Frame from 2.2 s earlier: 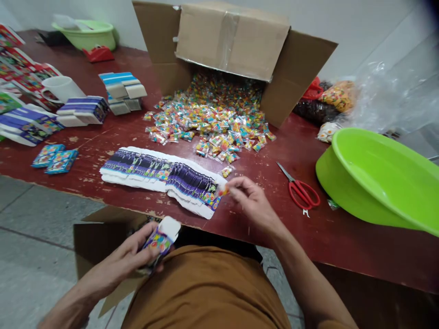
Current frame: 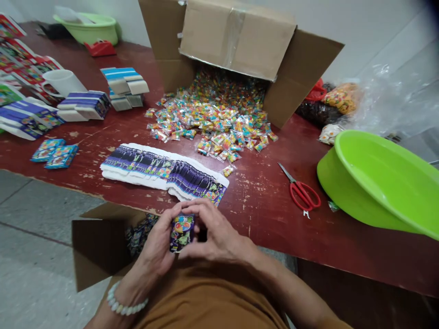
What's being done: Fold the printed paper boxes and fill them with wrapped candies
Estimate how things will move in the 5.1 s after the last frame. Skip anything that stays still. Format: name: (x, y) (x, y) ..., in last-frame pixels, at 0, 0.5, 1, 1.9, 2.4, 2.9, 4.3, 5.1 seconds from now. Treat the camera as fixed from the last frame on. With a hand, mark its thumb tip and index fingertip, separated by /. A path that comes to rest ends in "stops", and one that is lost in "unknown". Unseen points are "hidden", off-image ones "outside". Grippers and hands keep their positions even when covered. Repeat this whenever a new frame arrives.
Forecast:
purple printed paper box: (182, 232) (170, 241) hidden hidden hidden hidden hidden hidden
purple printed paper box: (215, 193) (215, 193) (217, 192) (225, 195) (219, 224) (216, 200) (201, 223) (193, 242)
left hand: (184, 208)/(192, 206) (165, 213)/(170, 207) unknown
right hand: (176, 254)/(180, 215) (168, 262)/(170, 205) (209, 200)/(224, 177) (234, 182)/(235, 185) (223, 191)/(219, 186) (217, 197)/(219, 200) (200, 203)/(201, 203) (226, 171)/(221, 166)

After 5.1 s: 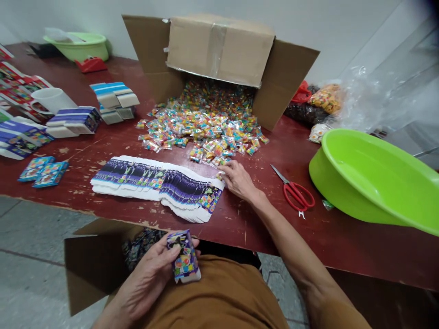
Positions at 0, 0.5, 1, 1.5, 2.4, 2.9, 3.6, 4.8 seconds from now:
purple printed paper box: (183, 255) (162, 248) (187, 236) (185, 238) (183, 244) (122, 251) hidden hidden
purple printed paper box: (211, 197) (211, 197) (211, 197) (211, 197) (211, 197) (211, 197) (215, 197) (197, 214)
left hand: (183, 244)/(184, 235) (167, 259)/(173, 247) (199, 243)/(199, 223) (186, 213)/(200, 221) (178, 207)/(201, 214) (117, 232)/(121, 216) (187, 213)/(182, 196) (209, 216)/(211, 217)
right hand: (219, 177)/(214, 173) (225, 181)/(225, 183) (194, 218)/(189, 206) (194, 213)/(195, 201) (190, 222)/(189, 226) (213, 195)/(219, 178) (214, 194)/(222, 179) (204, 208)/(206, 207)

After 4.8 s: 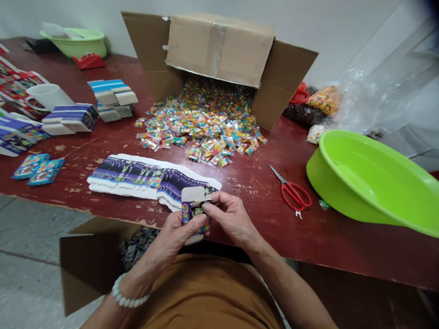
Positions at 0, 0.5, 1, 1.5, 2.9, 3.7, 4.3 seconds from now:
purple printed paper box: (195, 214) (198, 222) (193, 240) (189, 237) (145, 250) (175, 241) (173, 245)
left hand: (207, 215)/(209, 217) (196, 219)/(190, 201) (193, 219)/(186, 202) (186, 209)/(204, 225) (152, 248)/(158, 236) (178, 218)/(187, 223) (169, 208)/(191, 209)
right hand: (202, 207)/(204, 207) (202, 207)/(204, 201) (196, 220)/(200, 209) (194, 215)/(196, 214) (207, 184)/(200, 181) (178, 224)/(178, 209) (178, 230)/(172, 233)

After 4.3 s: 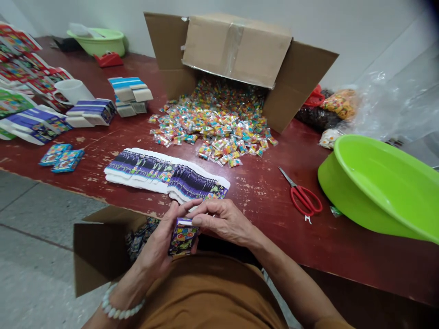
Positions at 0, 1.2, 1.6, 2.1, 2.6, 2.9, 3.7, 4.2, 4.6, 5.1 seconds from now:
purple printed paper box: (215, 197) (215, 197) (215, 197) (215, 197) (219, 200) (219, 216) (209, 217) (211, 211) (207, 233) (200, 232)
right hand: (190, 222)/(184, 224) (233, 161)/(237, 157) (213, 198)/(223, 180) (212, 198)/(224, 180) (226, 186)/(229, 186) (227, 190)/(226, 190) (212, 209)/(213, 196) (214, 200)/(219, 194) (211, 209)/(213, 200) (206, 211)/(207, 215)

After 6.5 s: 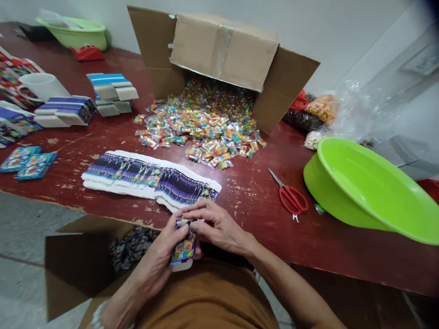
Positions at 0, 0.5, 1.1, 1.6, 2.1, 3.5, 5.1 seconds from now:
purple printed paper box: (183, 245) (175, 242) (166, 239) (180, 241) (179, 242) (177, 247) hidden
wrapped candy: (226, 164) (224, 165) (224, 167) (186, 226) hidden hidden hidden
right hand: (195, 217)/(185, 211) (226, 167)/(229, 165) (229, 165)/(229, 169) (197, 217)/(196, 220) (198, 214)/(198, 211) (190, 223)/(189, 229) (209, 192)/(218, 187)

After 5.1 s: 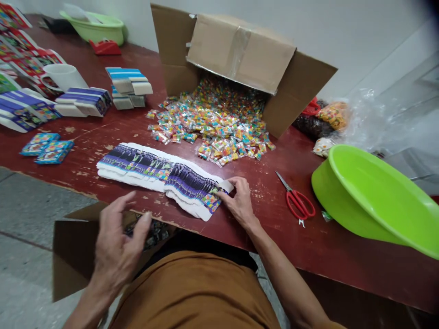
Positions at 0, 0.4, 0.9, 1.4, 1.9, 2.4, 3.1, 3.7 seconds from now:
purple printed paper box: (213, 198) (205, 235) (196, 223) (205, 222) (199, 236) (195, 228) (193, 232) (187, 244)
left hand: (149, 213)/(133, 191) (216, 237)/(228, 238) (213, 219)/(211, 228) (206, 217)/(196, 198) (206, 211)/(193, 193) (189, 197)/(210, 211) (192, 200)/(205, 232) (192, 226)/(193, 212)
right hand: (218, 189)/(226, 185) (216, 200)/(213, 199) (207, 214)/(205, 211) (209, 208)/(211, 197) (208, 209)/(209, 204) (200, 205)/(200, 206) (199, 207)/(197, 210) (219, 179)/(213, 169)

